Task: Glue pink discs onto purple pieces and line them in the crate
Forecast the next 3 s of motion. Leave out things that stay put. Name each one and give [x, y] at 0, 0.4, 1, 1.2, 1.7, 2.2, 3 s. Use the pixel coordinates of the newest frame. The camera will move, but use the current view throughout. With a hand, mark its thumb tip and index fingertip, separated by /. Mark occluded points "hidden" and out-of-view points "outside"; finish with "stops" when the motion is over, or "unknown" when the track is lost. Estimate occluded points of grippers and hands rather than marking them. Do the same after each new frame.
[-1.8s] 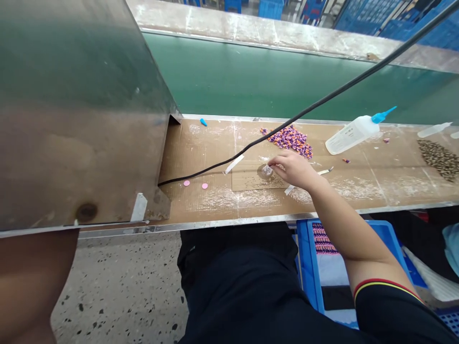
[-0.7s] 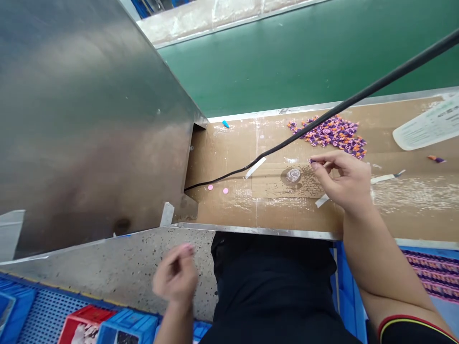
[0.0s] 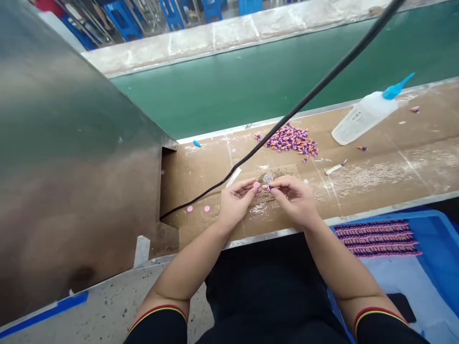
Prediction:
purple piece with orange tip: [269, 188] [260, 190] [252, 192] [253, 191] [252, 191] [255, 193] [315, 194]
small pink disc: [257, 185] [253, 186] [249, 189] [250, 189] [250, 189] [253, 190] [313, 194]
left hand: [263, 187]/[258, 179] [255, 188]/[254, 184] [249, 190]/[249, 190] [249, 190]/[250, 190] [251, 192]/[252, 188] [254, 194]/[255, 188] [249, 188]/[251, 189]
right hand: [271, 188]/[267, 186] [261, 193]/[259, 190] [256, 193]/[250, 191] [256, 193]/[250, 190] [254, 194]/[249, 191] [257, 193]/[251, 190] [319, 194]/[309, 192]

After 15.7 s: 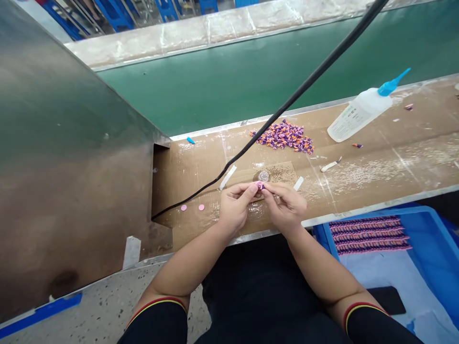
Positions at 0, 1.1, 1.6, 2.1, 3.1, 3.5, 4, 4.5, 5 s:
purple piece with orange tip: [262, 187] [264, 191] [284, 191] [408, 224] [416, 245] hidden hidden hidden hidden
small pink disc: [259, 184] [263, 188] [279, 188] [403, 224] [413, 245] hidden hidden hidden hidden
left hand: [260, 185]/[258, 184] [263, 195]/[264, 189] [264, 199]/[267, 185] [274, 204]/[281, 205] [285, 211]/[290, 213] stops
right hand: [264, 189]/[259, 186] [265, 194]/[261, 190] [278, 192]/[278, 189] [411, 219]/[410, 222] [417, 249]/[414, 246] [416, 249]/[414, 246] [414, 247]/[414, 245] [415, 248]/[413, 244] [414, 249]/[410, 243]

